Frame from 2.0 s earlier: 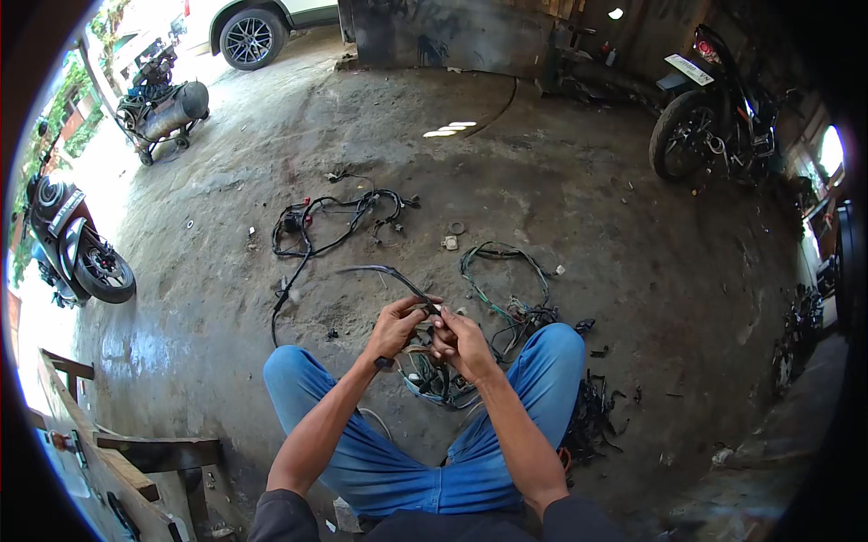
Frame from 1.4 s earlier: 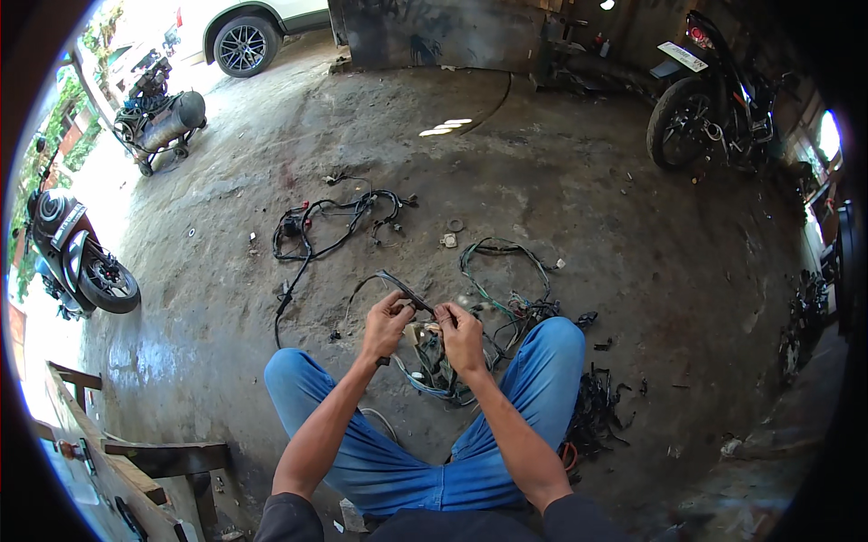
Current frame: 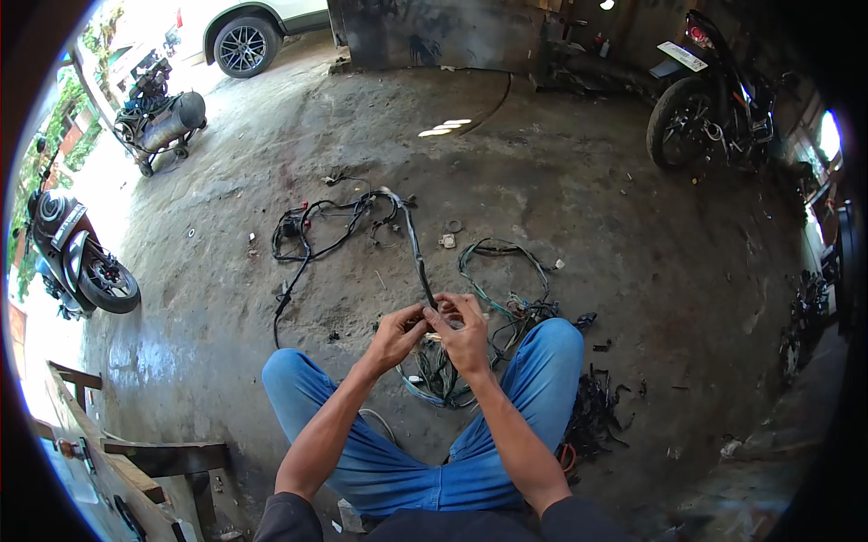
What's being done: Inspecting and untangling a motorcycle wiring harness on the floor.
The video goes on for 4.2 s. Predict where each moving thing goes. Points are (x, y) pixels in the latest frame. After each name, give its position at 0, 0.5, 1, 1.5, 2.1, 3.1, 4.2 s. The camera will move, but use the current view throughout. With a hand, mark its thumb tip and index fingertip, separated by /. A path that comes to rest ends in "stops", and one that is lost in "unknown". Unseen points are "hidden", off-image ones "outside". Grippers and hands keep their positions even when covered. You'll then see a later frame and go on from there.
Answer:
multicolored wiring harness: (437, 369) (437, 367) (434, 379) (438, 364) (432, 365) (418, 362) (431, 368)
black cable sleeve: (419, 262) (469, 269) (452, 265) (459, 261) (378, 265) (349, 259) (368, 263)
left hand: (431, 321)/(432, 318) (431, 312)/(434, 316) (434, 340)/(432, 347) (403, 293)/(406, 269) (391, 291)/(397, 295) (387, 285)/(385, 295) (417, 302)/(404, 310)
right hand: (432, 310)/(440, 301) (447, 305)/(439, 307) (426, 324)/(419, 332) (445, 309)/(434, 310) (432, 331)/(431, 318) (426, 357)/(428, 351) (444, 352)/(439, 350)

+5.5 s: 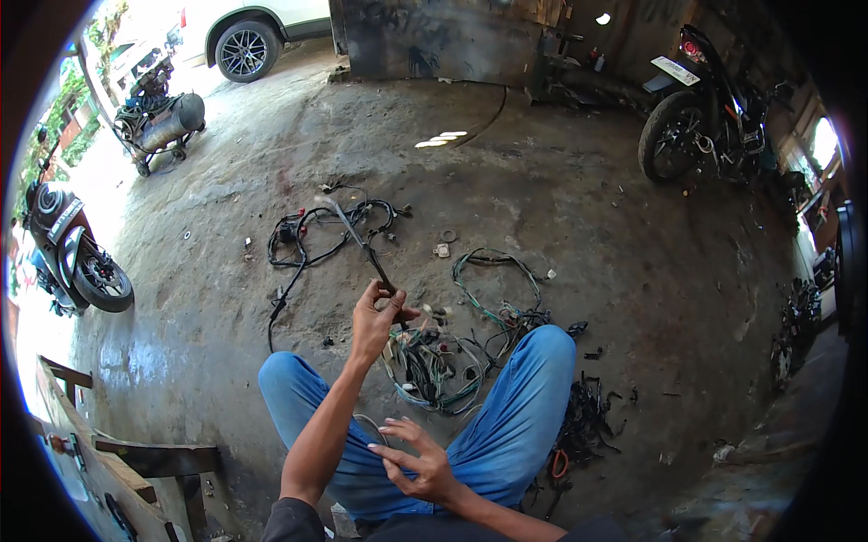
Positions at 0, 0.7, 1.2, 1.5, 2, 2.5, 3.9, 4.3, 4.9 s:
multicolored wiring harness: (431, 363) (426, 372) (425, 372) (425, 366) (413, 367) (425, 367) (414, 379) (414, 377) (423, 378)
black cable sleeve: (373, 257) (393, 249) (349, 251) (342, 258) (333, 273) (332, 269) (315, 263) (307, 263) (387, 272)
left hand: (401, 294)/(395, 294) (395, 301)/(407, 291) (369, 294)/(379, 287) (365, 293)/(372, 285) (365, 290)/(367, 288) (349, 281)/(350, 284) (312, 272)/(338, 267) (300, 272)/(330, 271) (394, 299)/(411, 286)
right hand: (394, 449)/(381, 436) (412, 338)/(400, 338) (414, 323)/(413, 323) (424, 309)/(423, 307) (428, 355)/(430, 348) (589, 374)/(580, 384) (401, 359)/(400, 349) (407, 362)/(405, 351) (424, 341)/(420, 330)

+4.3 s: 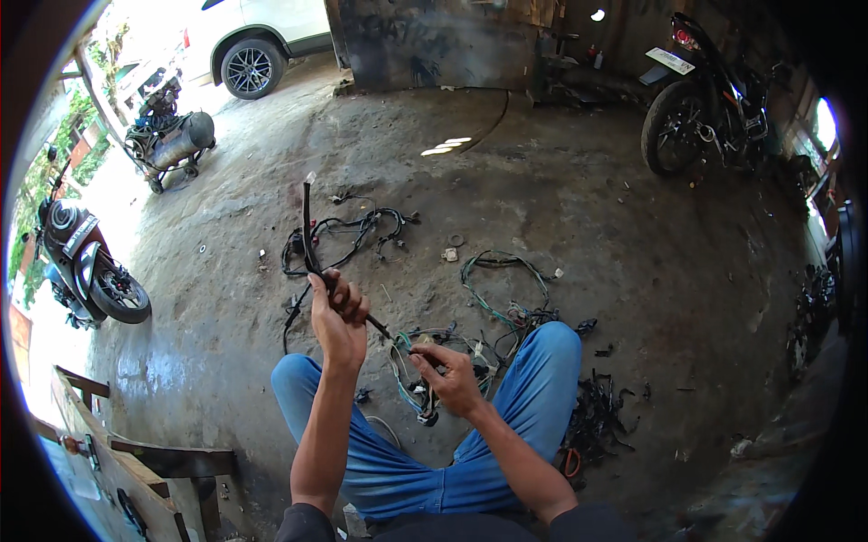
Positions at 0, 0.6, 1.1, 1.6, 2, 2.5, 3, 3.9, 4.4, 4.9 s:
multicolored wiring harness: (420, 374) (431, 376) (430, 382) (433, 383) (437, 378) (436, 384) (436, 384) (435, 380) (427, 372) (434, 370)
black cable sleeve: (316, 267) (393, 274) (389, 293) (402, 294) (424, 291) (441, 299) (411, 300) (416, 335) (403, 330) (403, 345)
left hand: (310, 276)/(338, 274) (400, 298)/(417, 287) (428, 332)/(431, 322) (425, 334)/(427, 319) (408, 335)/(413, 328) (426, 337)/(426, 325) (427, 336)/(427, 335) (412, 327)/(413, 296) (403, 307)/(393, 318) (399, 307)/(400, 318)
right hand: (415, 360)/(413, 350) (431, 340)/(428, 329) (438, 340)/(438, 335) (438, 348)/(435, 334) (445, 342)/(443, 334) (433, 346)/(434, 340) (439, 345)/(436, 349) (436, 340)/(436, 340) (424, 352)/(429, 340) (419, 361)/(433, 363)

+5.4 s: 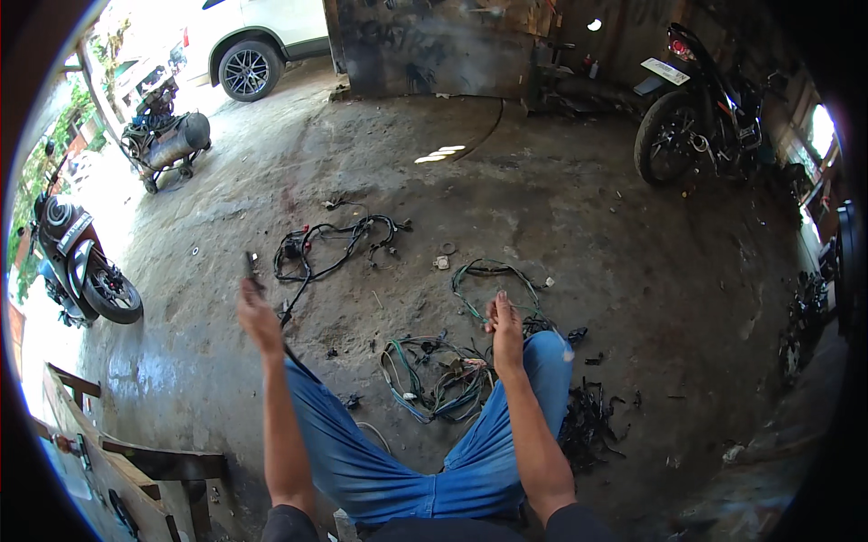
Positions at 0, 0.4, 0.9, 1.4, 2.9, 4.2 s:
multicolored wiring harness: (439, 374) (435, 373) (444, 350) (429, 359) (429, 364) (443, 400)
black cable sleeve: (275, 329) (294, 333) stops
left hand: (246, 283)/(255, 284) (270, 297)/(250, 285) (435, 326)/(437, 319) (407, 341)/(389, 330) (393, 330)/(393, 318) (420, 359)/(440, 373)
right hand: (501, 295)/(488, 310) (488, 232)/(449, 262) (548, 163)/(504, 182) (548, 219)/(525, 221) (448, 314)/(443, 314) (441, 339)/(450, 335)

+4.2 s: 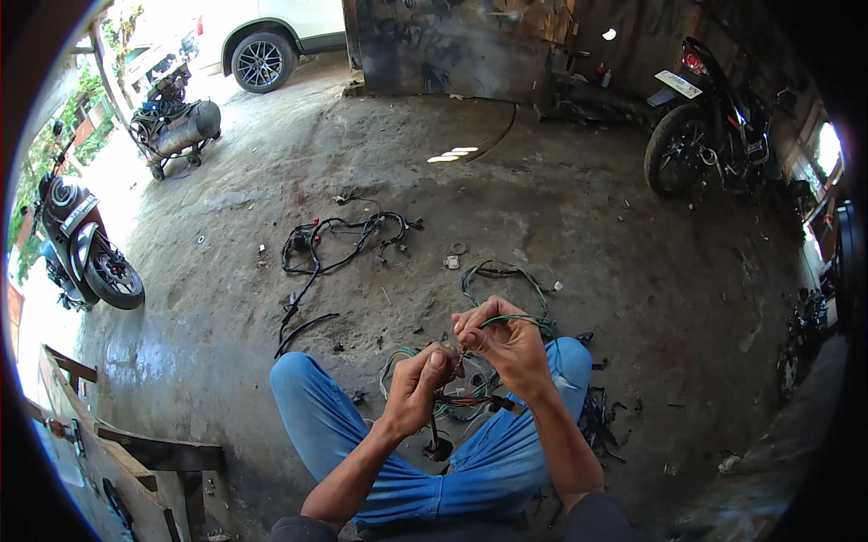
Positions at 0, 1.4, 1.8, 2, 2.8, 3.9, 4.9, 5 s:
multicolored wiring harness: (458, 396) (454, 397) (453, 398) (451, 376) (451, 371) (437, 372) (439, 364) (439, 364)
left hand: (437, 354)/(455, 369) (427, 338)/(448, 345) (451, 362)/(462, 369) (438, 354)/(433, 347) (438, 363)/(424, 345) (423, 376)/(410, 331) (429, 369)/(408, 328) (429, 370)/(408, 329)
right hand: (460, 335)/(468, 331) (450, 354)/(452, 343) (474, 329)/(485, 320) (486, 319)/(495, 312) (487, 329)/(493, 312) (465, 381)/(458, 358) (477, 370)/(485, 368) (481, 372)/(487, 362)

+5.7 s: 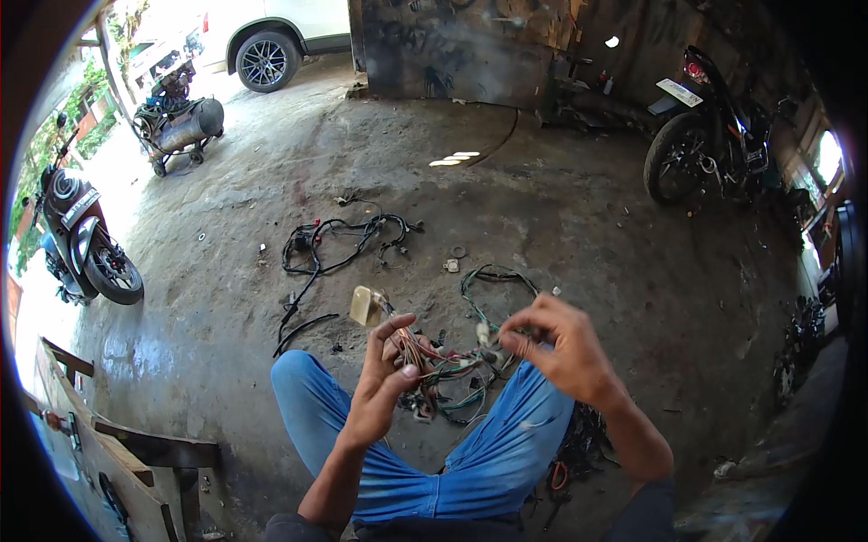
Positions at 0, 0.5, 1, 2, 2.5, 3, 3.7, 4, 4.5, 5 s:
left hand: (420, 373)/(407, 319) (402, 366)/(405, 315) (423, 377)/(403, 316) (424, 381)/(401, 342) (418, 384)/(402, 335) (425, 382)/(411, 335) (434, 388)/(414, 342) (439, 389)/(419, 343) (448, 387)/(430, 345) (450, 388)/(421, 340)
right hand: (504, 346)/(503, 335) (480, 380)/(483, 363) (463, 382)/(460, 369) (461, 379)/(462, 369) (475, 381)/(478, 373) (458, 391)/(464, 380) (475, 378)/(481, 373) (474, 372)/(476, 363) (459, 378)/(457, 360) (461, 381)/(458, 365)

